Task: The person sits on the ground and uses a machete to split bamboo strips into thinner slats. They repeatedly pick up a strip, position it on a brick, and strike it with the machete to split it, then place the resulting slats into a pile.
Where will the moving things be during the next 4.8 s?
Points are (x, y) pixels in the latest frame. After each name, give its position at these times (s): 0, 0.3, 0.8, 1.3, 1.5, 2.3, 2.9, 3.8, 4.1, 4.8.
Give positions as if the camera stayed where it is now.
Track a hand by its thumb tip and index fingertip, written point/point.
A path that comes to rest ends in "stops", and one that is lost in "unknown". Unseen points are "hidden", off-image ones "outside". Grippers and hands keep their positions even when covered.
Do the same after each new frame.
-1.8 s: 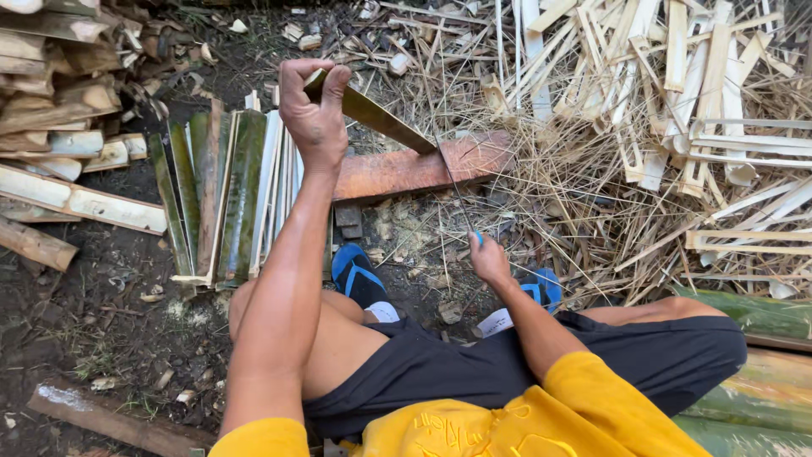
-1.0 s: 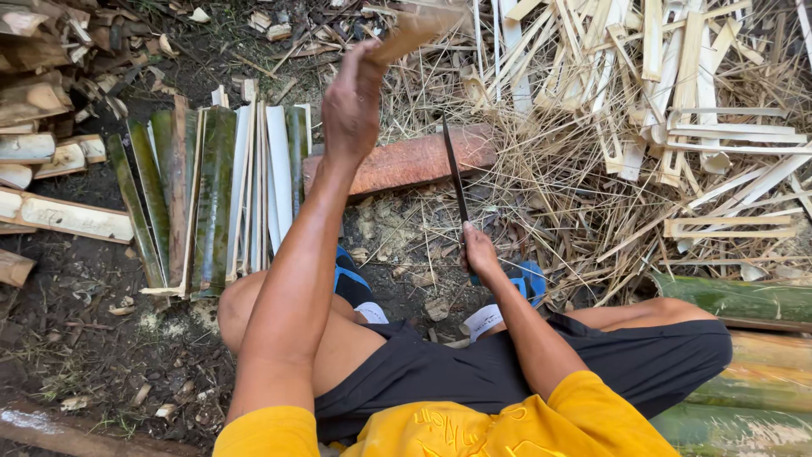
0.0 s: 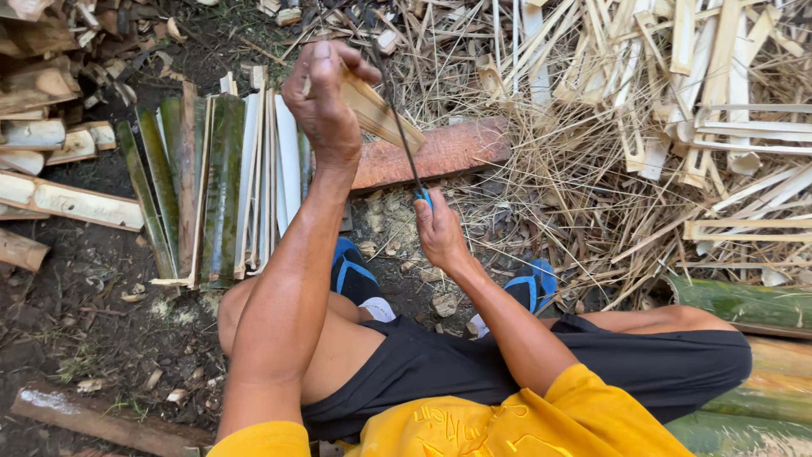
machete with blue handle: (406, 146) (430, 153) (441, 164) (431, 159) (409, 133) (444, 157) (385, 160) (411, 157) (430, 176) (439, 178)
olive-green bamboo strip: (370, 112) (361, 115) (361, 118) (370, 113) (374, 106) (344, 106) (262, 373) outside outside hidden
green bamboo strip with pale inside: (308, 158) (308, 158) (308, 158) (308, 158) (308, 158) (308, 158) (308, 158) (308, 158) (308, 158) (320, 100)
left hand: (323, 55)/(354, 64) (288, 45)/(324, 61) (288, 46)/(321, 72) (362, 60)/(308, 16) (378, 70)/(330, 39) (318, 29)/(264, 20) (214, 247)/(166, 227) (298, 279)/(285, 264) (317, 225)/(305, 207) (322, 61)/(309, 69)
right hand: (422, 205)/(425, 209) (444, 189)/(447, 206) (450, 195)/(454, 208) (445, 197)/(447, 215) (439, 202)/(438, 216) (454, 190)/(454, 212) (424, 200)/(430, 210) (442, 217)/(445, 214) (454, 236)/(455, 229) (448, 219)/(454, 223)

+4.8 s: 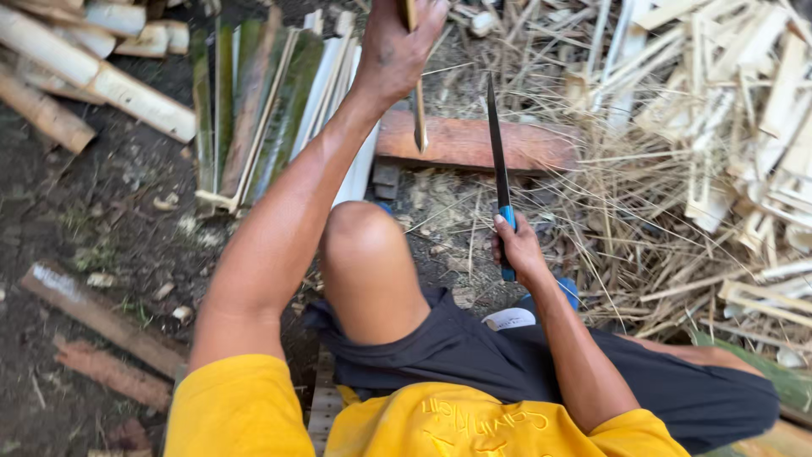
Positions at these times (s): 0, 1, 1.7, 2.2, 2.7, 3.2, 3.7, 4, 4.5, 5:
machete with blue handle: (500, 175) (778, 166) (796, 141) outside (730, 82) (570, 122) (546, 160) (541, 150) (534, 152) (527, 154)
green bamboo strip with pale inside: (414, 63) (561, 170) (564, 162) (542, 137) (552, 118) (538, 150) (586, 83) hidden hidden hidden
pale forked bamboo offcut: hidden hidden hidden hidden hidden (635, 106) (615, 98) (605, 94) (629, 47) (580, 62)
left hand: (440, 22)/(422, 27) (566, 198)/(610, 150) (571, 184)/(597, 133) (526, 166)/(523, 104) unknown
right hand: (498, 218)/(500, 224) (597, 252)/(618, 207) (608, 241)/(630, 218) (631, 198)/(651, 185) (602, 167)/(617, 165) (553, 186)/(565, 177) (499, 177)/(518, 175) (491, 180)/(498, 182) (517, 164)/(538, 141) (496, 170)/(510, 164)

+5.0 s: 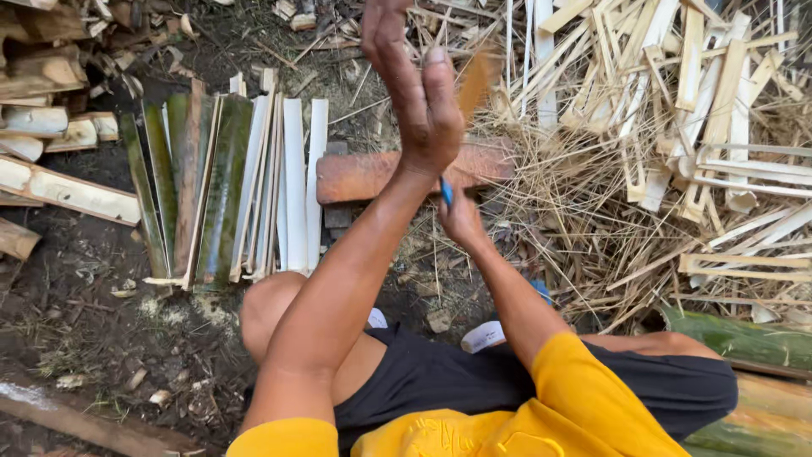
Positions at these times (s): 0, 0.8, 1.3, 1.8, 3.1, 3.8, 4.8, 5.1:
machete with blue handle: (444, 185) (438, 169) (441, 173) (437, 165) (500, 206) (443, 200) (434, 150) (421, 153)
green bamboo strip with pale inside: hidden hidden hidden (420, 136) (440, 114) (405, 134) (422, 158) (419, 163)
pale forked bamboo offcut: (472, 91) (485, 101) (497, 93) (544, 102) (746, 172) (748, 261) stops
left hand: (437, 52)/(412, 0) (406, 54)/(375, 8) (410, 68)/(383, 14) (391, 64)/(367, 5) (400, 49)/outside (357, 76)/(357, 42) (430, 143)/(415, 132) (413, 144)/(398, 134)
right hand: (440, 190)/(452, 182) (439, 188)/(448, 187) (441, 191)/(446, 192) (437, 210)/(448, 209) (689, 177)/(689, 177) (439, 247)/(458, 237) (466, 247)/(460, 253) (455, 245)/(457, 255)

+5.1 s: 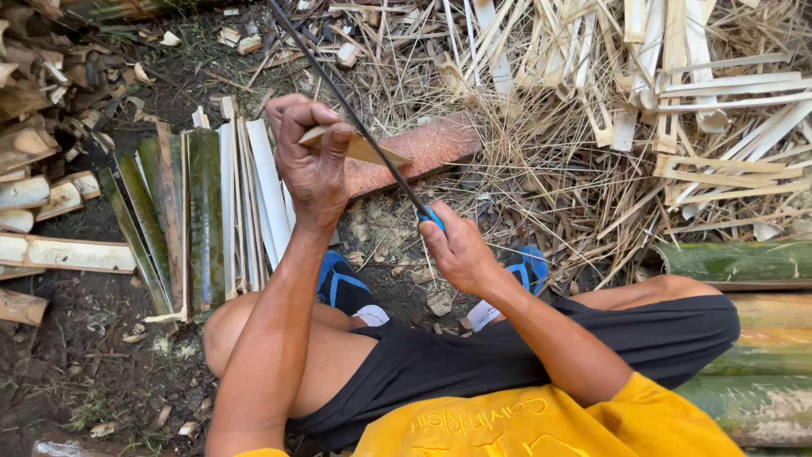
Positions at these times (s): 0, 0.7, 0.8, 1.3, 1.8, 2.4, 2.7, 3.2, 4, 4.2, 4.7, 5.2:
machete with blue handle: (370, 140) (340, 151) (361, 164) (386, 142) (404, 160) (379, 150) (402, 170) (436, 189) (374, 151) (405, 158) (385, 159) (382, 135)
green bamboo strip with pale inside: (359, 147) (326, 144) (316, 145) (280, 143) (267, 151) (238, 165) (267, 123) (318, 56) (323, 138) (317, 141) (298, 149) (294, 125)
left hand: (345, 129)/(334, 124) (285, 101)/(279, 104) (278, 100)/(276, 100) (333, 84)/(328, 50) (339, 68)/(324, 63) (313, 61)/(295, 59) (345, 95)/(312, 71) (352, 89)/(336, 67) (256, 93)/(285, 90) (258, 100)/(286, 102) (260, 96)/(288, 110) (340, 89)/(293, 64)
right hand: (424, 222)/(430, 232) (398, 226)/(406, 230) (397, 219)/(403, 223) (432, 206)/(432, 222) (441, 194)/(443, 214) (411, 176)/(417, 196) (431, 188)/(434, 210) (453, 208)/(453, 228) (422, 223)/(426, 234) (426, 205)/(429, 218) (427, 213)/(434, 223) (429, 200)/(430, 218)

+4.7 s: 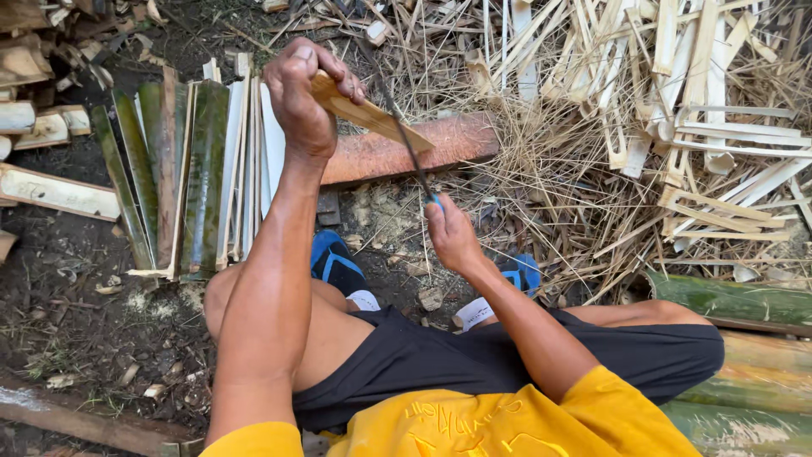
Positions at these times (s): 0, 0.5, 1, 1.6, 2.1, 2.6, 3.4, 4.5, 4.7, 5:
machete with blue handle: (409, 146) (411, 122) (430, 151) (434, 142) (425, 139) (344, 150) (361, 160) (412, 181) (406, 182) (426, 175)
green bamboo strip with pale inside: (370, 117) (378, 91) (360, 88) (315, 92) (252, 129) (141, 386) outside outside outside hidden
dark green bamboo strip: (211, 178) (211, 178) (211, 178) (211, 178) (211, 178) (211, 178) (211, 178) (211, 178) (221, 158) (214, 116)
left hand: (304, 58)/(328, 78) (387, 66)/(343, 32) (370, 45)/(330, 16) (311, 19)/(266, 16) (283, 6)/outside (279, 236)/(275, 197) (260, 427)/(212, 427) (220, 202)/(203, 188) (232, 190)/(229, 192) (219, 86)/(192, 64)
right hand: (438, 208)/(441, 219) (441, 195)/(438, 213) (446, 189)/(450, 197) (433, 165)/(438, 176) (436, 176)/(438, 198) (406, 182)/(413, 180) (426, 186)/(430, 178) (435, 239)/(435, 223) (428, 236)/(427, 222) (437, 218)/(442, 226)

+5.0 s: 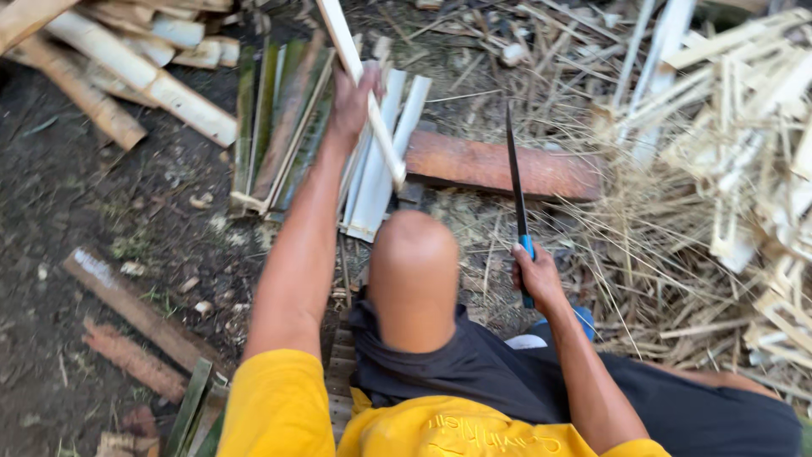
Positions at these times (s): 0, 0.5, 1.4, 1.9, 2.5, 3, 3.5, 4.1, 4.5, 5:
machete with blue handle: (519, 203) (633, 183) (668, 168) (678, 167) (702, 151) (758, 104) (560, 139) (553, 159) (604, 190) (547, 177)
dark green bamboo strip: (362, 89) (529, 73) (613, 200) (617, 196) (623, 187) (694, 143) (593, 146) (598, 79) hidden hidden
pale forked bamboo offcut: hidden hidden hidden hidden hidden hidden (649, 119) (661, 111) (686, 96) (699, 154)
left hand: (379, 64)/(360, 40) (523, 40)/(521, 8) (593, 222)/(639, 164) (596, 217)/(640, 158) (591, 213)/(613, 140) outside (558, 27)/(552, 19) (625, 32)/outside (697, 59)/outside (601, 46)/outside
right hand: (516, 247)/(517, 257) (601, 258)/(606, 251) (621, 280)/(655, 237) (636, 279)/(674, 246) (678, 255)/(721, 221) (752, 240)/(782, 216) (588, 215)/(605, 213) (532, 202)/(540, 206) (589, 192)/(602, 178) (535, 203)/(532, 212)

